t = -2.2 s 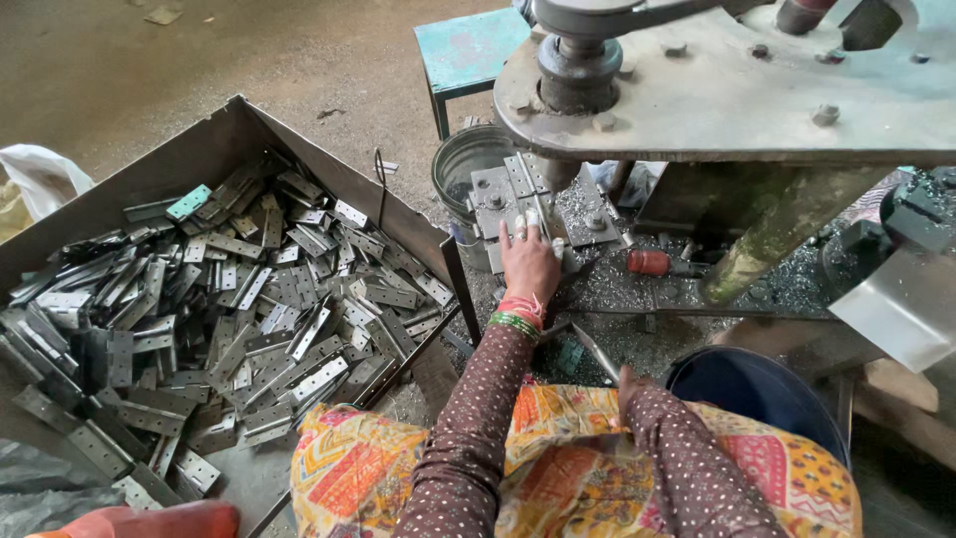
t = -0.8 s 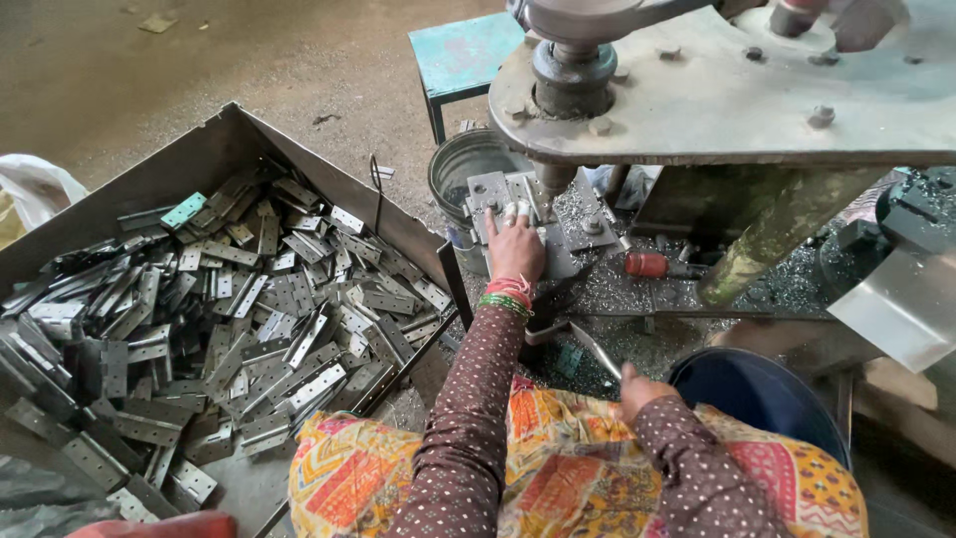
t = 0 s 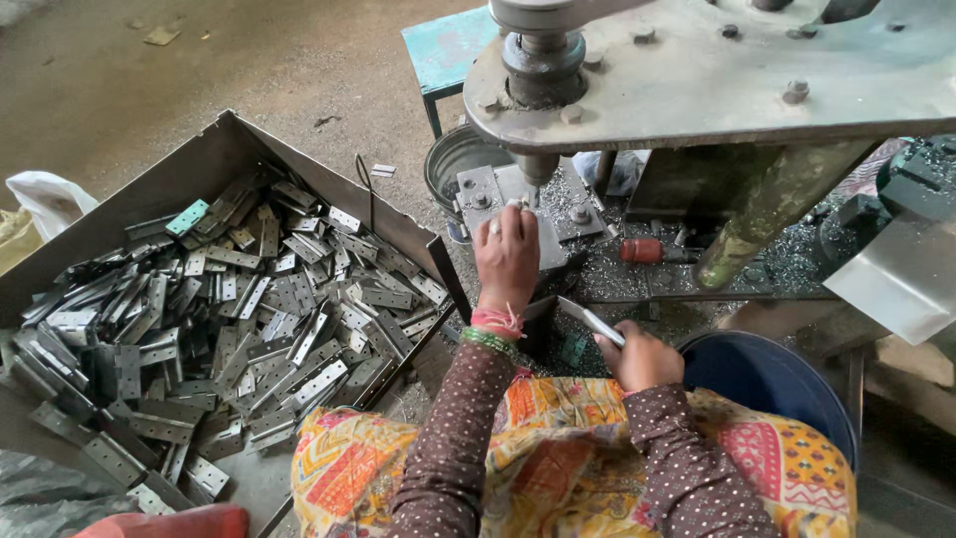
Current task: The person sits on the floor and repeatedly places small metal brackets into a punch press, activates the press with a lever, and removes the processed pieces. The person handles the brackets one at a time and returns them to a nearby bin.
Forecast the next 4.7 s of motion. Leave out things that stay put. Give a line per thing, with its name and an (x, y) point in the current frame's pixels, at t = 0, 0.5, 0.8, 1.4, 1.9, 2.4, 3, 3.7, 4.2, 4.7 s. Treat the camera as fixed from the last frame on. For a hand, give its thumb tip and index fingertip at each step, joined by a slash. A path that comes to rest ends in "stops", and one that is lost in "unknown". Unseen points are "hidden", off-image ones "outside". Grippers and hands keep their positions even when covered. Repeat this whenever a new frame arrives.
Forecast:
metal press lever handle: (592, 321) (593, 323) (595, 323) (596, 342) (591, 335) (592, 344) (587, 338) (589, 322) stops
steel hinge bracket with holes: (515, 214) (503, 238) (535, 232) (534, 226) (522, 206) (519, 203) (507, 188) stops
steel hinge bracket with holes: hidden hidden hidden hidden hidden hidden hidden (294, 319) (298, 300) (512, 244)
left hand: (529, 229)/(526, 224) (515, 268)/(492, 250) (541, 262)/(533, 254) (541, 256)/(533, 252) (531, 249)/(526, 249) (526, 241)/(523, 237) (525, 240)/(524, 239) (301, 331)/(291, 315) (312, 313)/(309, 300) (518, 272)/(518, 243)
right hand: (600, 336)/(623, 335) (599, 334)/(617, 335) (601, 337)/(620, 336) (616, 403)/(632, 370) (610, 374)/(632, 379) (619, 398)/(627, 371) (609, 398)/(627, 383) (597, 339)/(622, 340) (589, 340)/(610, 335) (595, 341)/(613, 338)

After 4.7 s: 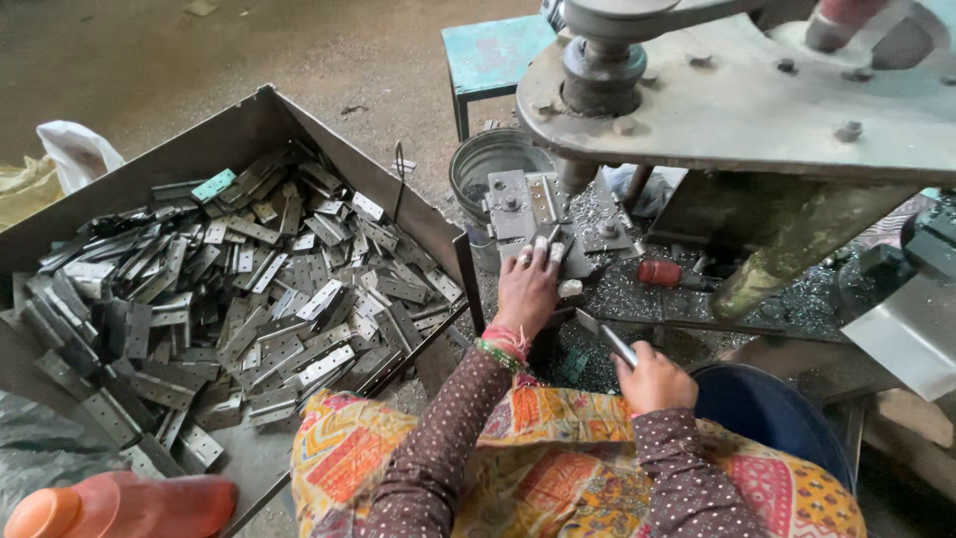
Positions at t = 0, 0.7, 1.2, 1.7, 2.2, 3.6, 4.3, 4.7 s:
steel hinge bracket with holes: (547, 199) (547, 199) (547, 199) (538, 181) hidden hidden hidden hidden
steel hinge bracket with holes: (547, 247) (552, 235) (553, 232) (548, 224) (547, 207) (549, 204) (541, 218) (534, 239)
left hand: (550, 275)/(552, 247) (557, 268)/(552, 255) (557, 269)/(554, 267) (555, 265)/(553, 267) (555, 245)/(552, 244) (557, 253)/(552, 256) (555, 237)/(555, 227) (538, 266)/(516, 240)
right hand: (619, 352)/(637, 351) (617, 384)/(636, 365) (626, 400)/(645, 365) (621, 414)/(643, 376) (625, 414)/(641, 372) (622, 362)/(641, 351) (614, 349)/(633, 352) (616, 351)/(634, 354)

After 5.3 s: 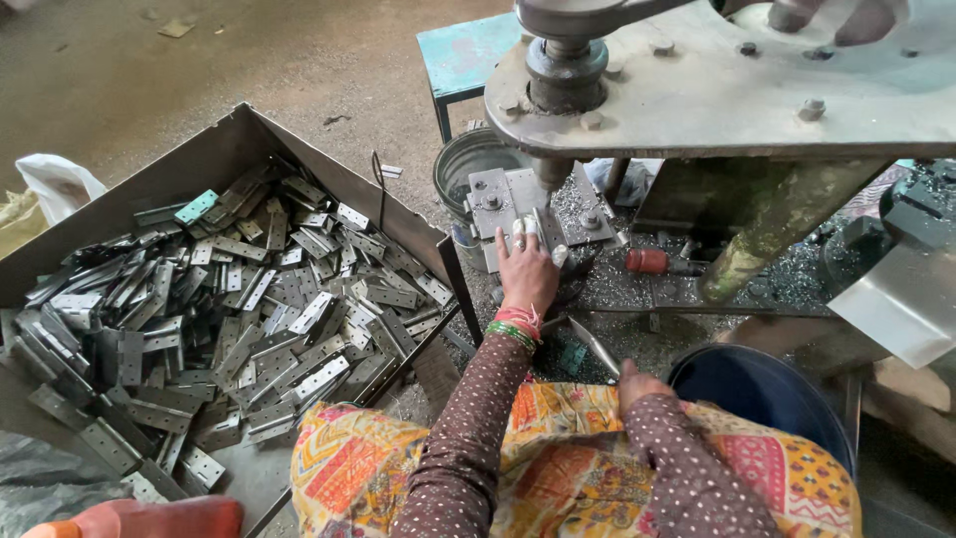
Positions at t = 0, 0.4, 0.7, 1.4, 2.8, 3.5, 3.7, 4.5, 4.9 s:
steel hinge bracket with holes: (538, 232) (539, 236) (535, 224) (528, 207) (526, 198) (526, 198) (526, 198) (526, 198) (527, 181)
steel hinge bracket with holes: hidden hidden hidden hidden (311, 303) (354, 277) (443, 221) (536, 239) (537, 224)
left hand: (545, 254)/(536, 229) (541, 262)/(534, 250) (540, 252)/(534, 245) (534, 261)/(532, 260) (322, 308)/(318, 299) (366, 269)/(366, 267) (452, 234)/(437, 230) (548, 268)/(538, 238) (551, 255)/(539, 239)
right hand: (625, 406)/(633, 377) (609, 396)/(631, 362) (603, 418)/(624, 363) (609, 405)/(626, 376) (598, 338)/(619, 344) (597, 341)/(616, 342) (596, 343)/(617, 344) (602, 342)/(621, 344) (623, 364)/(634, 366)

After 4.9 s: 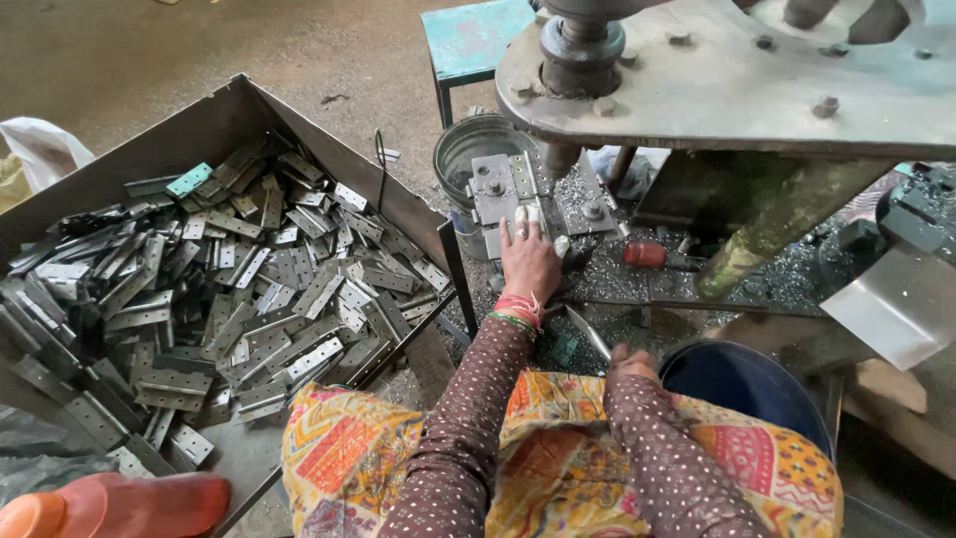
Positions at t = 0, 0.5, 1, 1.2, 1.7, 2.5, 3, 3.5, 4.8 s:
steel hinge bracket with holes: (539, 218) (537, 221) (535, 216) (537, 217) (527, 204) (525, 192) (537, 258) (516, 227) (537, 226)
left hand: (552, 250)/(541, 233) (544, 252)/(536, 237) (542, 247)/(538, 250) (539, 253)/(537, 252) (535, 237)/(532, 228) (534, 232)/(533, 234) (542, 284)/(542, 264) (539, 256)/(544, 225) (542, 257)/(537, 251)
right hand: (618, 361)/(629, 364) (597, 413)/(619, 362) (605, 397)/(626, 363) (595, 430)/(618, 366) (595, 416)/(620, 359) (605, 414)/(622, 366) (597, 341)/(615, 341) (596, 339)/(615, 339) (606, 386)/(629, 355)

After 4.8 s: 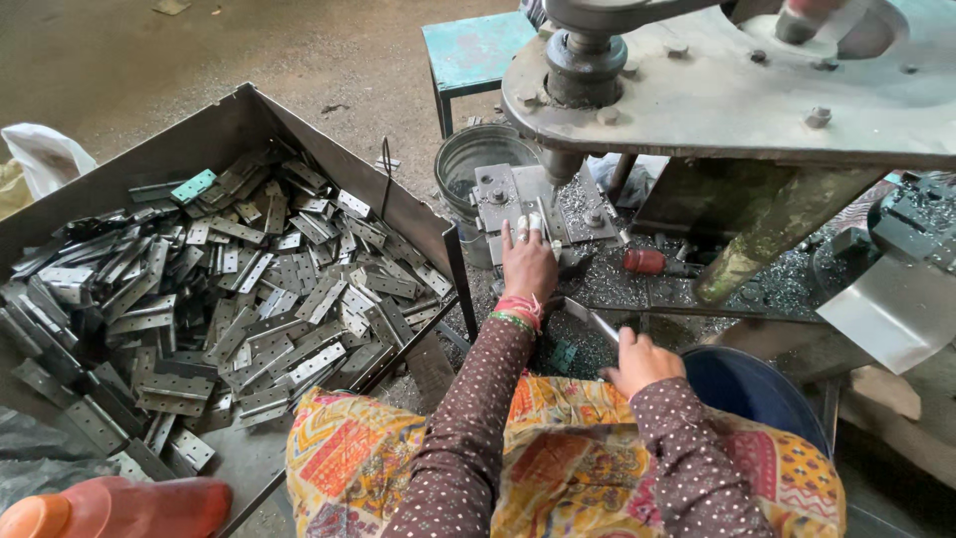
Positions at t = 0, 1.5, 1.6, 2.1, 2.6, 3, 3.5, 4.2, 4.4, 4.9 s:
metal press lever handle: (597, 323) (590, 345) (587, 342) (594, 323) (593, 323) (595, 322) (598, 322) (587, 337) (590, 324) (589, 341)
steel hinge bracket with holes: (539, 221) (528, 188) (528, 187) stops
steel hinge bracket with holes: hidden hidden hidden (365, 302) (352, 267) (507, 227) (538, 224) stops
left hand: (545, 252)/(540, 247) (537, 244)/(535, 240) (538, 254)/(535, 247) (383, 315)/(380, 294) (357, 285)/(351, 261) (503, 235)/(487, 226) (545, 259)/(542, 241) (544, 255)/(539, 239) (545, 256)/(539, 244) (546, 258)/(540, 255)
right hand: (609, 380)/(632, 349) (599, 412)/(627, 360) (599, 405)/(621, 362) (600, 339)/(622, 338) (598, 339)/(622, 340) (598, 340)/(619, 343) (603, 339)/(624, 342) (616, 363)/(628, 364) (610, 375)/(626, 352) (604, 397)/(625, 359)

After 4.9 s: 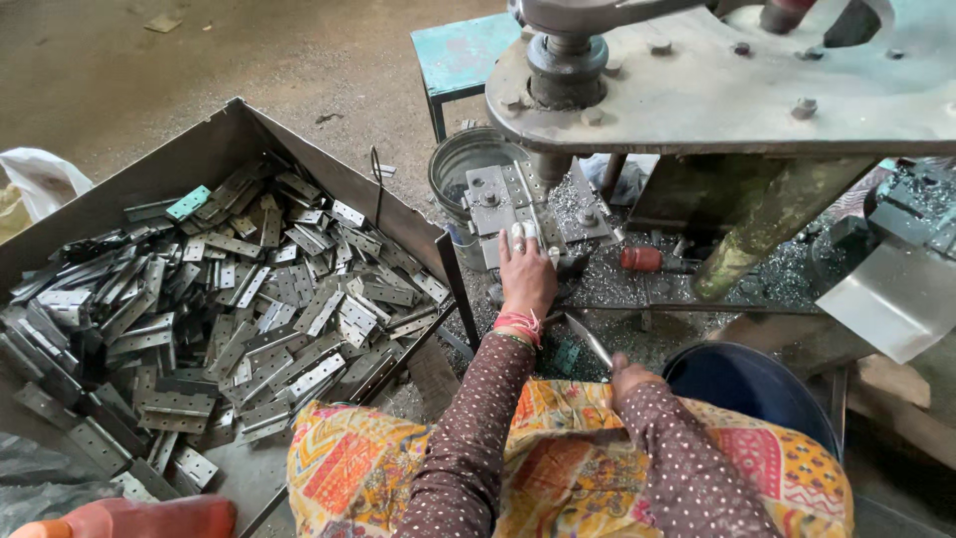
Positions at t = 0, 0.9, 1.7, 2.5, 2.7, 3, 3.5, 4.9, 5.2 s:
metal press lever handle: (590, 342) (590, 348) (591, 343) (592, 323) (591, 324) (594, 323) (592, 341) (589, 337) (593, 326)
steel hinge bracket with holes: (533, 227) (524, 206) (522, 193) (531, 221) (522, 229) (529, 236) (538, 225) (526, 194) (524, 193)
left hand: (543, 261)/(537, 258) (533, 236)/(525, 221) (531, 229)/(529, 231) (539, 236)/(536, 230) (538, 257)/(537, 244) (524, 262)/(505, 239) (545, 260)/(536, 257) (535, 247)/(533, 246) (534, 246)/(533, 251)
right hand: (607, 398)/(626, 359) (604, 413)/(623, 360) (614, 401)/(627, 363) (598, 341)/(619, 341) (598, 342)/(620, 341) (599, 341)/(618, 341) (611, 373)/(623, 368) (600, 408)/(620, 356) (607, 392)/(630, 358)

